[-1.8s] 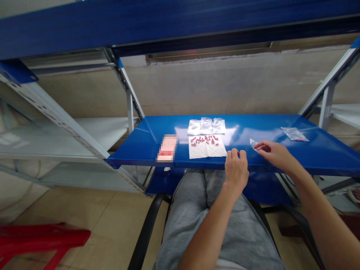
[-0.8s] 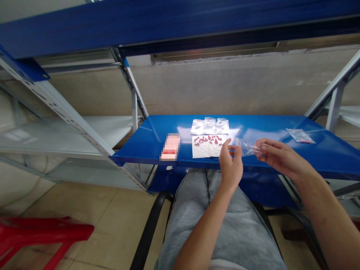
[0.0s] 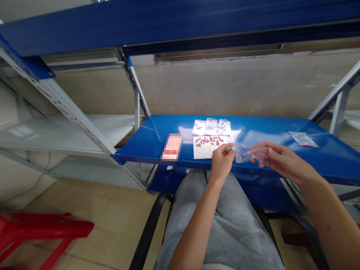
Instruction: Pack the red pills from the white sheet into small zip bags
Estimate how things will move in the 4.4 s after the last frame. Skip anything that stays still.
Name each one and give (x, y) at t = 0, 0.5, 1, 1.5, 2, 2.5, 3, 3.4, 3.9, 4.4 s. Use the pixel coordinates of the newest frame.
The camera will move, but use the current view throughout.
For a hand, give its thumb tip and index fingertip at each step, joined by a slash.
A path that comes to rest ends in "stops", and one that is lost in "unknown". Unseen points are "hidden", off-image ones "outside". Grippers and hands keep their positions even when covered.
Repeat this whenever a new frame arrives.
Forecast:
small clear zip bag: (245, 153) (246, 153) (239, 153) (249, 157) (256, 161) (254, 160) (251, 154) (247, 155) (244, 163) (231, 157)
left hand: (235, 151)/(238, 145) (235, 150)/(238, 147) (238, 151)/(235, 147) (252, 160)/(251, 159) (261, 165)/(260, 162) (248, 161)/(254, 160) (250, 159)/(254, 159) (237, 155)/(247, 155) (239, 160)/(246, 160) (231, 157)/(231, 152)
right hand: (261, 149)/(252, 149) (255, 150)/(255, 153) (250, 146)/(252, 143) (245, 155)/(249, 162) (255, 159)/(256, 165) (252, 161)/(256, 168) (249, 155)/(255, 164) (248, 159)/(253, 164) (243, 161)/(250, 170) (237, 155)/(239, 156)

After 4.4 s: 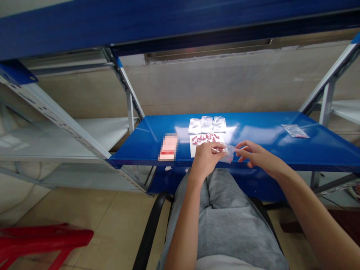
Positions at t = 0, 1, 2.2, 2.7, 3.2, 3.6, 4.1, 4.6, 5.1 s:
small clear zip bag: (227, 154) (217, 149) (209, 140) (199, 141) stops
left hand: (227, 153)/(227, 148) (213, 150)/(210, 148) (198, 144)/(199, 141) (194, 148)/(193, 142) (195, 147)/(196, 145) stops
right hand: (233, 151)/(235, 152) (223, 154)/(225, 150) (215, 138)/(218, 133) (207, 131)/(205, 134) (203, 131)/(203, 136) (205, 132)/(202, 135) (207, 131)/(205, 133) stops

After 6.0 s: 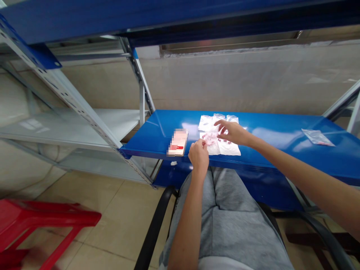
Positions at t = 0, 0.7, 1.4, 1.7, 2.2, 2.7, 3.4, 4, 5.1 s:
small clear zip bag: (211, 139) (213, 139) (229, 130) (232, 137) (239, 119) (234, 123) stops
small clear zip bag: (317, 137) (317, 137) (317, 137) (317, 137) (317, 137) (317, 137) (326, 136) (308, 137) (249, 137)
left hand: (205, 144)/(207, 144) (206, 144)/(209, 142) (221, 135)/(212, 128) (237, 143)/(232, 138) (238, 123)/(236, 121) (227, 123)/(233, 119) (269, 135)/(275, 131) (296, 142)/(297, 139) (241, 134)/(238, 133)
right hand: (218, 136)/(214, 128) (222, 136)/(221, 128) (241, 130)/(239, 131) (240, 140)/(243, 137) (240, 126)/(245, 127) (235, 125)/(239, 123) (295, 129)/(294, 127) (301, 141)/(304, 141) (250, 143)/(250, 141)

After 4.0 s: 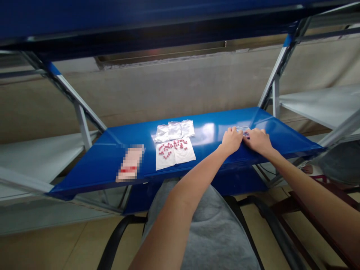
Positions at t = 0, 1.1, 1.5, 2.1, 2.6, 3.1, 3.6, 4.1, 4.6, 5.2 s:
small clear zip bag: (244, 132) (159, 160) (169, 163) (168, 162) (172, 169) (177, 170) (179, 164) (174, 166) stops
left hand: (238, 137)/(239, 134) (173, 149)/(175, 146) (174, 153)/(178, 148) (183, 154)/(183, 156) (191, 155)/(193, 155) (188, 159)/(198, 157) (187, 159)/(195, 153) (187, 158)/(192, 152) stops
right hand: (243, 135)/(246, 133) (182, 157)/(184, 153) (190, 158)/(197, 147) (194, 153)/(198, 152) (182, 156)/(190, 160) (183, 158)/(191, 161) (188, 157)/(190, 160) (186, 158)/(188, 161) stops

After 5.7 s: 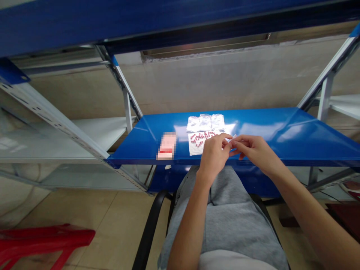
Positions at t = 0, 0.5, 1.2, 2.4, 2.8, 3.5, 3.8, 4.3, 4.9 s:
small clear zip bag: (229, 142) (231, 142) (230, 143) (228, 146) (225, 148) (225, 142) (223, 143) (221, 144) (211, 139)
left hand: (230, 143)/(236, 140) (232, 144)/(235, 140) (231, 144)/(233, 141) (223, 144)/(233, 143) (216, 143)/(226, 146) (224, 144)/(222, 139) (223, 145)/(220, 139) (219, 149)/(217, 142) (195, 141)/(193, 131)
right hand: (229, 142)/(229, 147) (232, 146)/(231, 147) (228, 142)/(230, 148) (228, 145)/(233, 154) (229, 148)/(234, 156) (238, 135)/(237, 134) (228, 145)/(227, 146) (228, 148)/(229, 147) (220, 132)/(223, 131)

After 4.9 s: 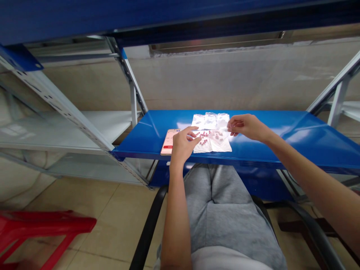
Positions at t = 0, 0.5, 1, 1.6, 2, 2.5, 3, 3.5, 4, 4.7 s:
small clear zip bag: (217, 137) (213, 138) (212, 137) (211, 137) (211, 138) (212, 137) (212, 138) (212, 138) (217, 135) (234, 127)
left hand: (201, 138)/(200, 129) (210, 145)/(206, 139) (211, 145)/(207, 142) (208, 144)/(206, 143) (207, 144)/(206, 144) (206, 144)/(206, 144) (206, 144)/(206, 144) (205, 143)/(206, 144) (207, 141)/(209, 141) (224, 133)/(218, 129)
right hand: (226, 131)/(230, 130) (217, 130)/(217, 133) (217, 130)/(215, 133) (217, 130)/(213, 131) (215, 134)/(213, 124) (220, 140)/(222, 134) (219, 143)/(220, 142) (219, 143)/(219, 143) (225, 134)/(226, 121) (239, 126)/(241, 126)

